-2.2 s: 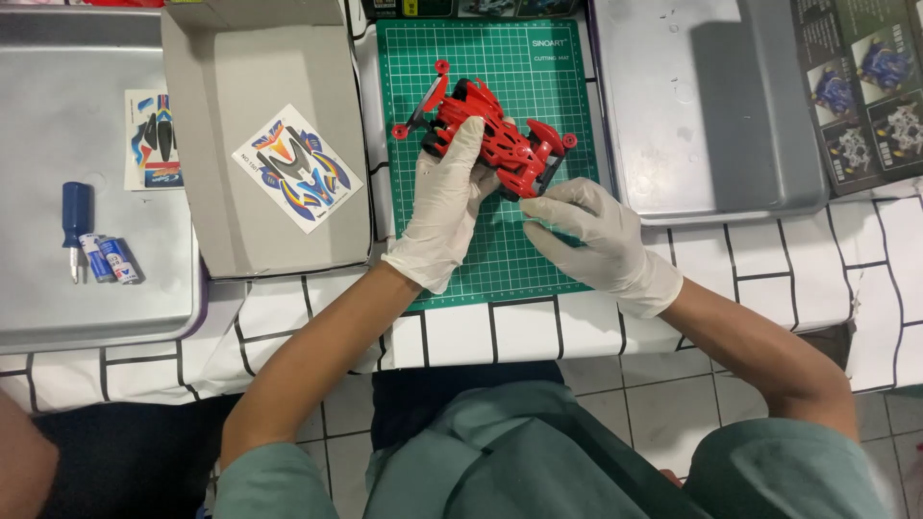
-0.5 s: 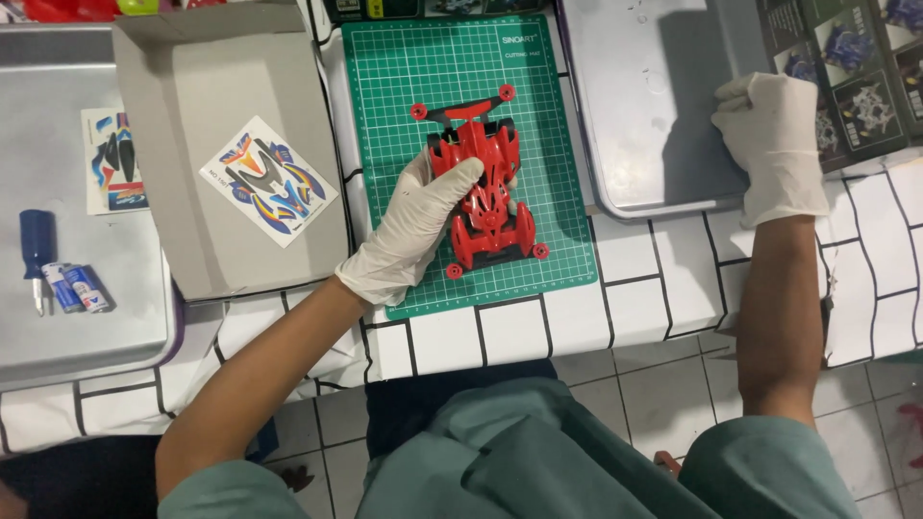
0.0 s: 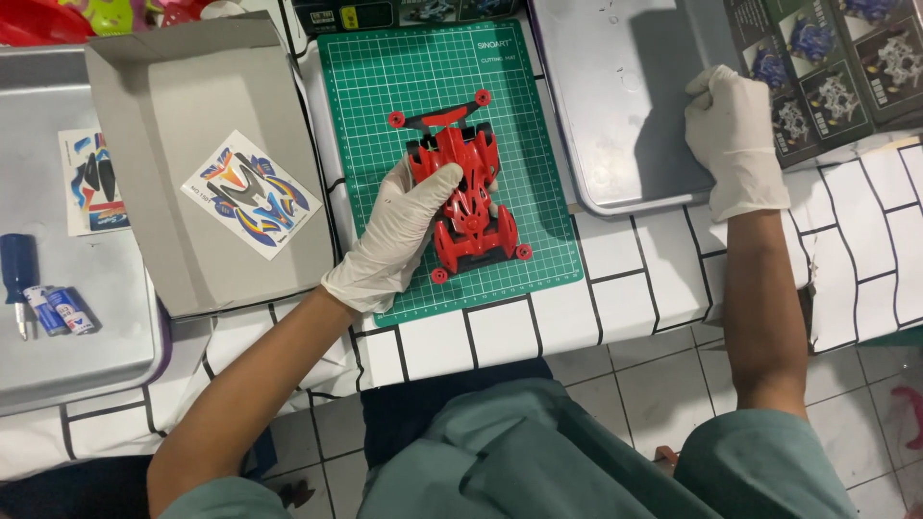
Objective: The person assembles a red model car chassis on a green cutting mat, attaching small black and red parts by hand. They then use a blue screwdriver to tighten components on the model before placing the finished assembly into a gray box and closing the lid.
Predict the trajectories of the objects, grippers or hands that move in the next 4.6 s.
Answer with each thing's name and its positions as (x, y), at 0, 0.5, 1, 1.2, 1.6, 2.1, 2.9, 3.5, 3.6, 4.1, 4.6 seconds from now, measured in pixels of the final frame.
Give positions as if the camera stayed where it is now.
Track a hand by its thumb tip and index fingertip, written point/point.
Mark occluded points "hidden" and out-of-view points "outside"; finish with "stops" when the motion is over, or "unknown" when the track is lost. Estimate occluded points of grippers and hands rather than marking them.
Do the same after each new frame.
red model car: (460, 187) (461, 188) (460, 188) (457, 185) (446, 179) (445, 177) (446, 179) (443, 180) (443, 180) (419, 169) (424, 171)
left hand: (456, 167)/(465, 145) (457, 167)/(462, 146) (457, 166)/(465, 145) (457, 167)/(449, 151) (467, 162)/(437, 148) (466, 155)/(434, 140) (464, 160)/(432, 142) (462, 157)/(431, 141) (461, 157)/(430, 142) (425, 142)/(401, 126) (430, 146)/(406, 133)
right hand: (713, 99)/(694, 95) (691, 95)/(666, 81) (682, 96)/(666, 78) (639, 113)/(632, 81) (536, 222)/(521, 193) (527, 223)/(514, 205) (516, 228)/(507, 213) (519, 224)/(504, 199) (518, 223)/(502, 199) (514, 232)/(509, 221) (513, 227)/(514, 225)

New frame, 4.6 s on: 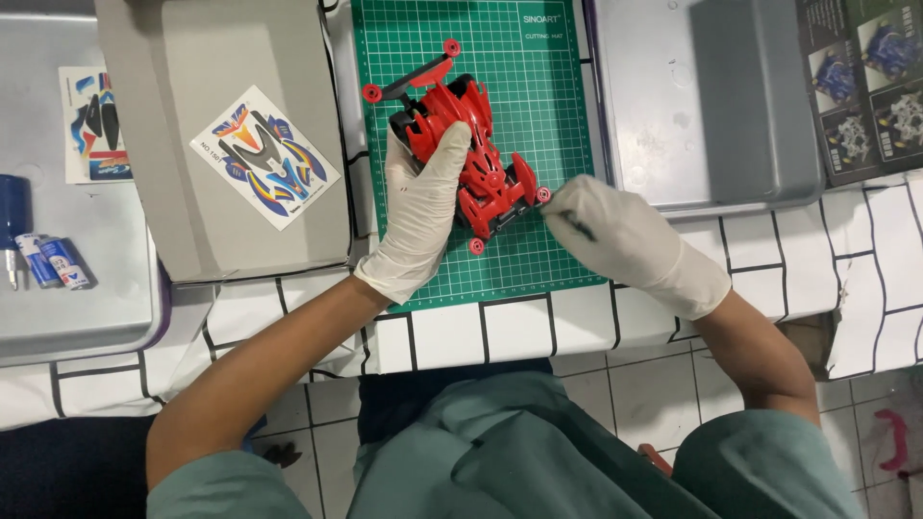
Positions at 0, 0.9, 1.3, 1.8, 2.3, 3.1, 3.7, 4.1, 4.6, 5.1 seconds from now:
left hand: (473, 123)/(445, 105) (492, 136)/(456, 115) stops
right hand: (542, 219)/(543, 217) (546, 206)/(546, 202) (546, 199)/(544, 204) (543, 204)/(544, 212) (548, 204)/(540, 200) (549, 201)/(547, 190) (544, 203)/(543, 197) (546, 205)/(544, 200) (550, 205)/(546, 186) (545, 203)/(539, 178)

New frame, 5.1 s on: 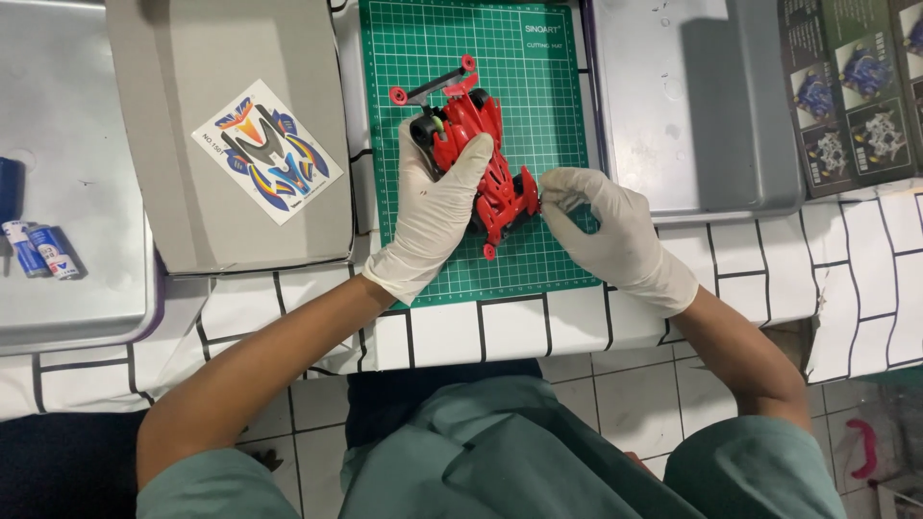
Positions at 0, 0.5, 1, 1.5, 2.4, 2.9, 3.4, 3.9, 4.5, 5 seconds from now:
red model car: (473, 160) (472, 159) (476, 149) (500, 175) (515, 199) stops
left hand: (494, 134)/(457, 118) (496, 137)/(457, 118) (482, 137)/(462, 111) (508, 154)/(498, 131) (529, 184)/(522, 157) (529, 185)/(519, 156) (528, 186)/(520, 157) (541, 193)/(520, 155) stops
right hand: (545, 205)/(541, 180) (545, 204)/(537, 179) (706, 59)/(690, 51) (646, 79)/(661, 47) (583, 118)/(598, 107) (578, 123)/(594, 115) (570, 123)/(589, 110) (568, 123)/(578, 115) (570, 133)/(575, 115) (576, 128)/(570, 119)

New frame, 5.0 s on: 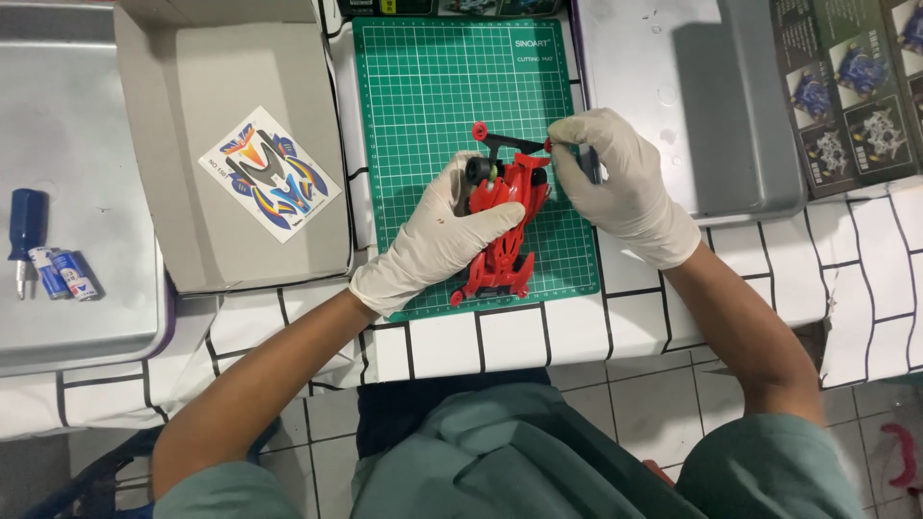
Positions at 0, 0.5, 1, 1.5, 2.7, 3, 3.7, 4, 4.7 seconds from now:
red model car: (503, 218) (502, 220) (501, 247) (495, 272) (481, 297) stops
left hand: (528, 212)/(504, 172) (517, 204)/(506, 176) (521, 223)/(518, 206) (516, 254)/(529, 234) (513, 297)/(524, 275) (513, 296)/(520, 277) (513, 300)/(515, 280) (512, 300)/(514, 280) (516, 298)/(523, 272)
right hand: (562, 142)/(554, 134) (673, 31)/(662, 17) (664, 5)/outside outside (531, 216)/(525, 194) (531, 215)/(523, 192) (532, 214)/(529, 209) (534, 213)/(537, 217) (538, 215)/(541, 222)

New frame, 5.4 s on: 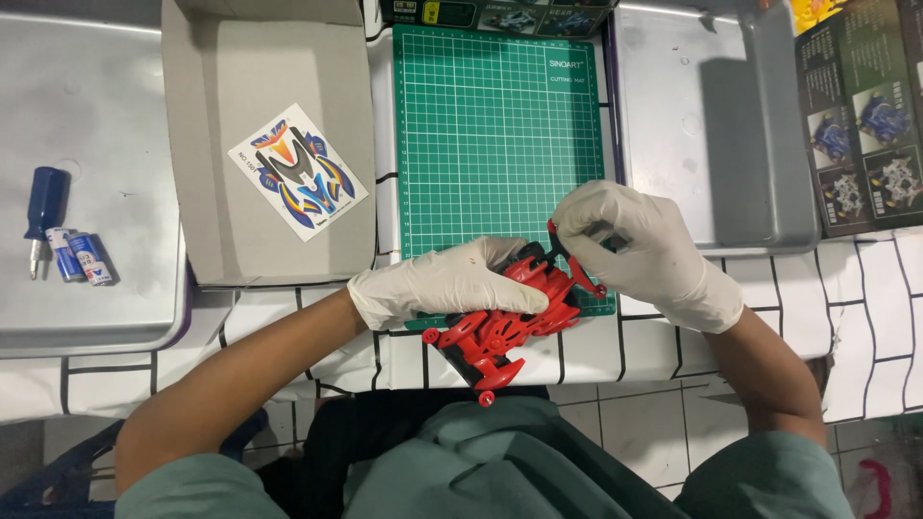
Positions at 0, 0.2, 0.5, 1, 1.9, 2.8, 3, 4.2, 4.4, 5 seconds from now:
red model car: (512, 311) (513, 311) (514, 313) (515, 313) (516, 307) (527, 270) (533, 238) (510, 172) stops
left hand: (547, 309)/(550, 287) (545, 312)/(551, 289) (550, 317)/(553, 289) (550, 318)/(555, 290) (555, 311)/(555, 285) (539, 248)/(551, 240) (548, 218)/(549, 203) (521, 184)/(478, 125) (516, 188)/(479, 126) (504, 189)/(467, 128)
right hand: (565, 234)/(568, 235) (567, 232)/(568, 235) (563, 235)/(566, 229) (563, 234)/(561, 233) (561, 224)/(561, 220) (689, 80)/(680, 68) (699, 41)/(689, 51) (530, 254)/(529, 236) (526, 254)/(527, 230) (517, 252)/(519, 234)

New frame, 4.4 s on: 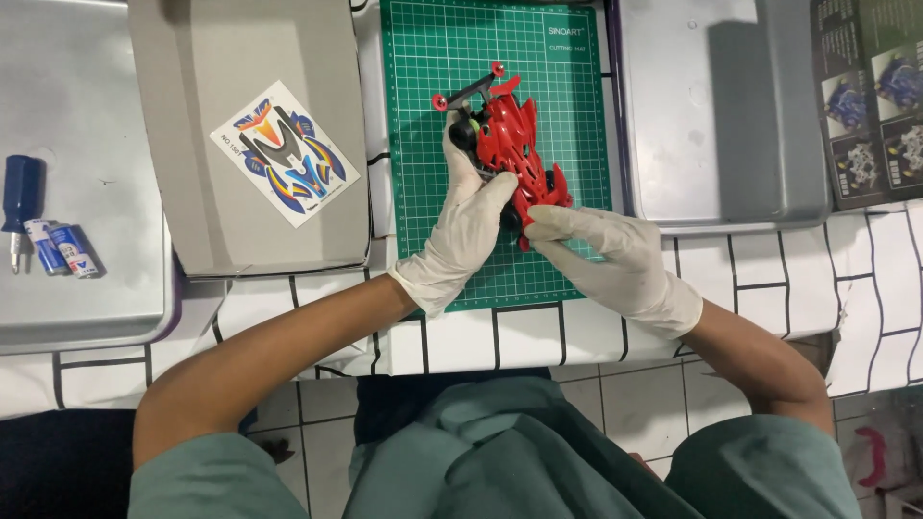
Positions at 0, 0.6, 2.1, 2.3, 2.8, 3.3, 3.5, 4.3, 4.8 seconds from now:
right hand: (528, 240)/(529, 215) (519, 238)/(521, 219) (529, 246)/(517, 233) (521, 245)/(512, 225) (521, 245)/(511, 229) (518, 248)/(508, 229) (524, 242)/(511, 229) (518, 245)/(512, 225) (525, 245)/(514, 237)

